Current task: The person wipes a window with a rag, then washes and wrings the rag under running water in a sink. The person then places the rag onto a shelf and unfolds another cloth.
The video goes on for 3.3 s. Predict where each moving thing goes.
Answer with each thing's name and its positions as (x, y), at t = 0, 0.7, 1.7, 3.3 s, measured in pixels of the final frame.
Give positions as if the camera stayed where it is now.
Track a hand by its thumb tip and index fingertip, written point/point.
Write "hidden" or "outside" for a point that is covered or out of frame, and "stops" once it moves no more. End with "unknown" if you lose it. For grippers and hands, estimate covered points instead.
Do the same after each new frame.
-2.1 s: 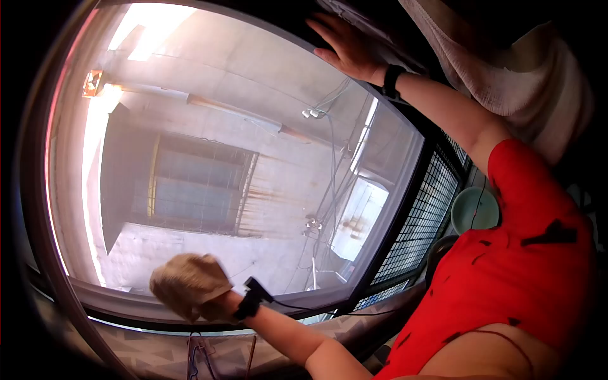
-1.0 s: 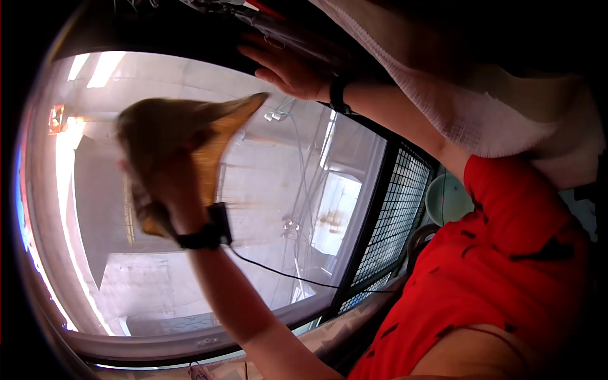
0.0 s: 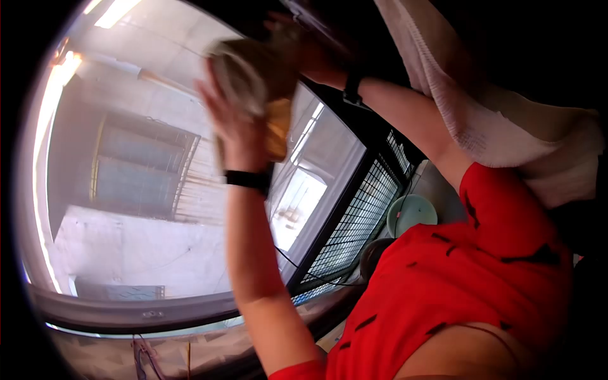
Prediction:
tan cleaning rag: (252, 87) (209, 187) (256, 184) (142, 304)
left hand: (239, 90)/(229, 59) (192, 187)/(178, 169) (250, 185)/(237, 170) (137, 304)/(128, 294)
right hand: (277, 47)/(264, 24) (254, 57)/(235, 28) (256, 52)/(242, 28) (250, 47)/(236, 31)

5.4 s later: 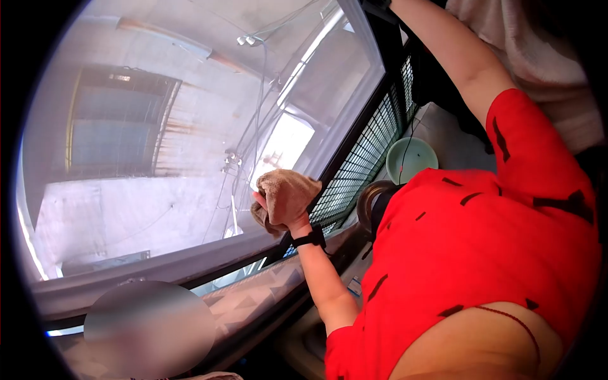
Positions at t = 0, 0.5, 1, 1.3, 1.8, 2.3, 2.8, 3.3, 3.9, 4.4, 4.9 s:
tan cleaning rag: hidden hidden (331, 127) (290, 88) (272, 3) (366, 90) (362, 124) (297, 240) (313, 203) (316, 216) (323, 230)

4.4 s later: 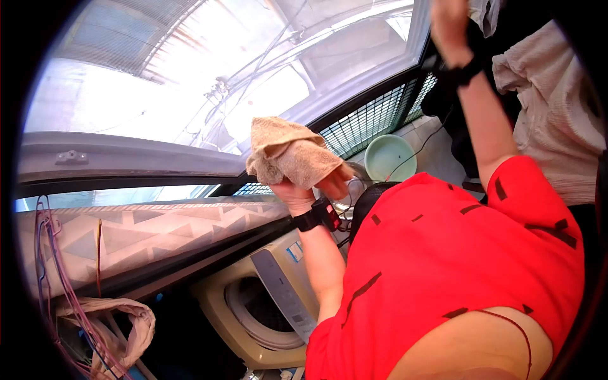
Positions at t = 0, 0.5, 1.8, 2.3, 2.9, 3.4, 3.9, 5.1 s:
tan cleaning rag: (290, 154) (295, 167) (281, 180) (287, 177) (267, 206) (284, 155) (289, 163) hidden
left hand: (260, 163)/(271, 139) (262, 172)/(271, 151) (255, 178)/(263, 160) (260, 171)/(269, 152) (261, 203)/(287, 177) (254, 193)/(251, 169) (248, 190)/(286, 136) unknown
right hand: outside (310, 117)/(304, 126) (297, 122)/(292, 119) (280, 123)/(270, 122) (303, 187)/(265, 152) (310, 119)/(288, 126) (292, 141)/(274, 142) unknown

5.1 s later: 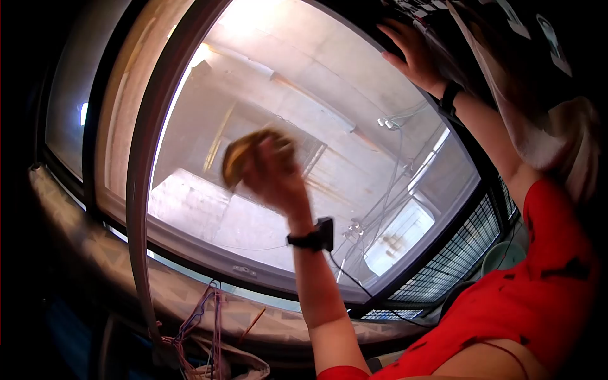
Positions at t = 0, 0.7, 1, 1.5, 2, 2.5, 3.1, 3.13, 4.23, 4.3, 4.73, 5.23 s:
tan cleaning rag: (255, 157) (135, 214) (145, 165) (143, 112) (110, 212) (100, 155) (102, 188) (102, 181) outside outside (368, 70) (147, 42)
left hand: (294, 152)/(268, 140) (145, 192)/(132, 199) (149, 147)/(138, 154) (152, 97)/(146, 91) (95, 200)/(102, 210) (105, 142)/(94, 137) (92, 175)/(96, 186) (93, 168)/(96, 180) outside outside (377, 71)/(379, 67) (180, 23)/(179, 11)

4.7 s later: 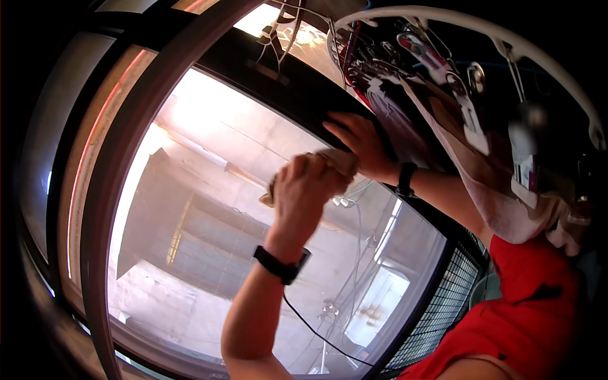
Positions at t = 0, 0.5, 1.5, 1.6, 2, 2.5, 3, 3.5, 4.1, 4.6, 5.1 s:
tan cleaning rag: (318, 173) (95, 137) (222, 169) (133, 174) (170, 207) (128, 244) (184, 267) (114, 292) (280, 323) (140, 352) outside
left hand: (328, 173)/(329, 168) (126, 118)/(125, 103) (222, 184)/(216, 165) (138, 166)/(122, 146) (193, 221)/(164, 197) (137, 254)/(118, 239) (197, 280)/(177, 267) (120, 292)/(112, 293) (277, 329)/(278, 320) (140, 346)/(139, 347) (293, 379)/outside
right hand: (335, 148)/(327, 121) (337, 150)/(328, 122) (337, 147)/(326, 121) (337, 146)/(326, 120) (337, 145)/(326, 120) (335, 144)/(324, 120) (335, 143)/(325, 120) (331, 144)/(318, 121) (332, 143)/(322, 121) (331, 141)/(321, 121) (326, 164)/(324, 126)

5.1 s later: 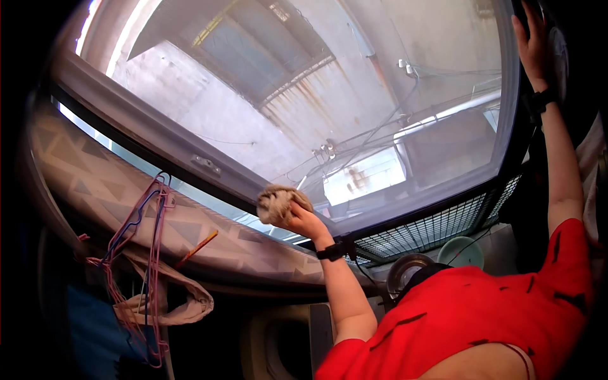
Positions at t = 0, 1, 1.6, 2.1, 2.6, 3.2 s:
tan cleaning rag: (282, 205) (335, 109) (410, 113) (451, 119) outside (501, 146)
left hand: (288, 200)/(273, 200) (356, 116)/(329, 97) unknown

